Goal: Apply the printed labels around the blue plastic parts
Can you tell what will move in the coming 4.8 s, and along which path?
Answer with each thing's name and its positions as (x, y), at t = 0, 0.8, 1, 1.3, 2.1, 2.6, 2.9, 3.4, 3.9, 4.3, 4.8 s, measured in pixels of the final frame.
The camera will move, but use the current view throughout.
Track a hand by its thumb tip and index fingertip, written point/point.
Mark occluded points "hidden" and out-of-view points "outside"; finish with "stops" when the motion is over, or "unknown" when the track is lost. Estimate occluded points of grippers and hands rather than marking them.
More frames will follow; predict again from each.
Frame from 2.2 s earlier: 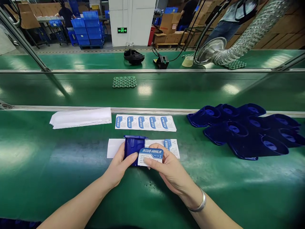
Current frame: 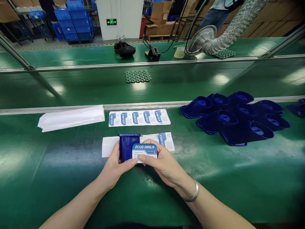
blue plastic housing: (129, 148) (128, 148) (128, 148) (128, 148) (127, 148) (128, 149) (124, 146) (129, 150) (130, 155) (133, 155) (139, 157)
blue and white printed label: (144, 153) (144, 152) (144, 152) (144, 152) (142, 149) (139, 151) (137, 149) (140, 155) (135, 160) (133, 158) (137, 158)
left hand: (137, 157)/(132, 138) (136, 157)/(131, 138) (136, 157)/(131, 137) (136, 156)/(130, 136) (135, 155)/(131, 139) (135, 154)/(132, 141) (128, 148)/(126, 135) (133, 155)/(129, 139) (127, 158)/(127, 141) (126, 147)/(140, 146) (132, 146)/(147, 155)
right hand: (139, 156)/(142, 151) (139, 156)/(142, 151) (139, 156)/(142, 151) (139, 155)/(141, 150) (139, 150)/(140, 149) (141, 150)/(139, 150) (144, 146)/(142, 143) (152, 144)/(160, 159) (147, 147)/(150, 157) (162, 135)/(153, 130) (150, 139)/(139, 135)

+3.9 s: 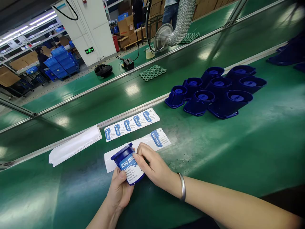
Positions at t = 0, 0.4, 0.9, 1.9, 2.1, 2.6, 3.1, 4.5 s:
blue plastic housing: (129, 165) (130, 164) (136, 164) (135, 167) (134, 173) (133, 170) (131, 173) (130, 176)
blue and white printed label: (131, 169) (130, 167) (134, 166) (133, 172) (131, 178) (131, 172) (128, 180) (128, 183)
left hand: (124, 169)/(125, 152) (121, 159)/(135, 154) (128, 156)/(144, 159) (126, 157)/(134, 155) (129, 159)/(134, 158) (140, 173)/(134, 158) (127, 162)/(131, 161) (128, 165)/(131, 161)
right hand: (135, 154)/(142, 161) (145, 139)/(140, 136) (137, 145)/(131, 144) (139, 163)/(134, 143) (138, 176)/(130, 152) (141, 167)/(132, 149) (137, 174)/(129, 154) (136, 177)/(124, 160)

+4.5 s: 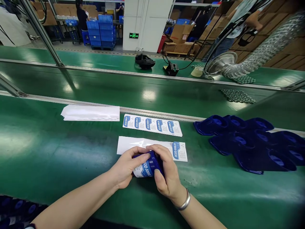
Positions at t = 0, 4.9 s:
white label backing strip: (152, 148) (157, 142)
left hand: (150, 154)/(149, 152) (168, 172)/(165, 143)
right hand: (155, 169)/(152, 148) (183, 145)/(182, 149)

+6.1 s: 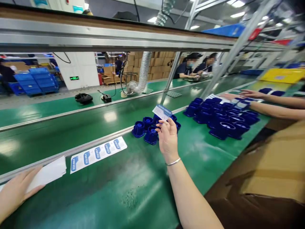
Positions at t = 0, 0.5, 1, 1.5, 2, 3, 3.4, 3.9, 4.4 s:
blue plastic housing: (152, 135) (153, 132) (128, 158) (95, 194) (97, 193) (98, 191) (103, 192) stops
blue and white printed label: (162, 113) (158, 113) (77, 200) (108, 173) (107, 188) (107, 189) (108, 192) stops
right hand: (162, 125)/(163, 118) (149, 131)/(160, 118) (91, 221)/(96, 207) (107, 170)/(111, 162) (103, 189)/(112, 187) (101, 193)/(109, 187) (101, 195)/(110, 191) stops

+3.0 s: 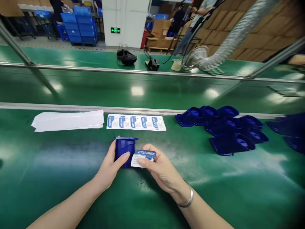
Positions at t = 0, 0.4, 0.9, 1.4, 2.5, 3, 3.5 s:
left hand: (126, 151)/(122, 137) (126, 153)/(124, 140) (127, 153)/(125, 141) (127, 153)/(125, 140) (134, 162)/(128, 141) stops

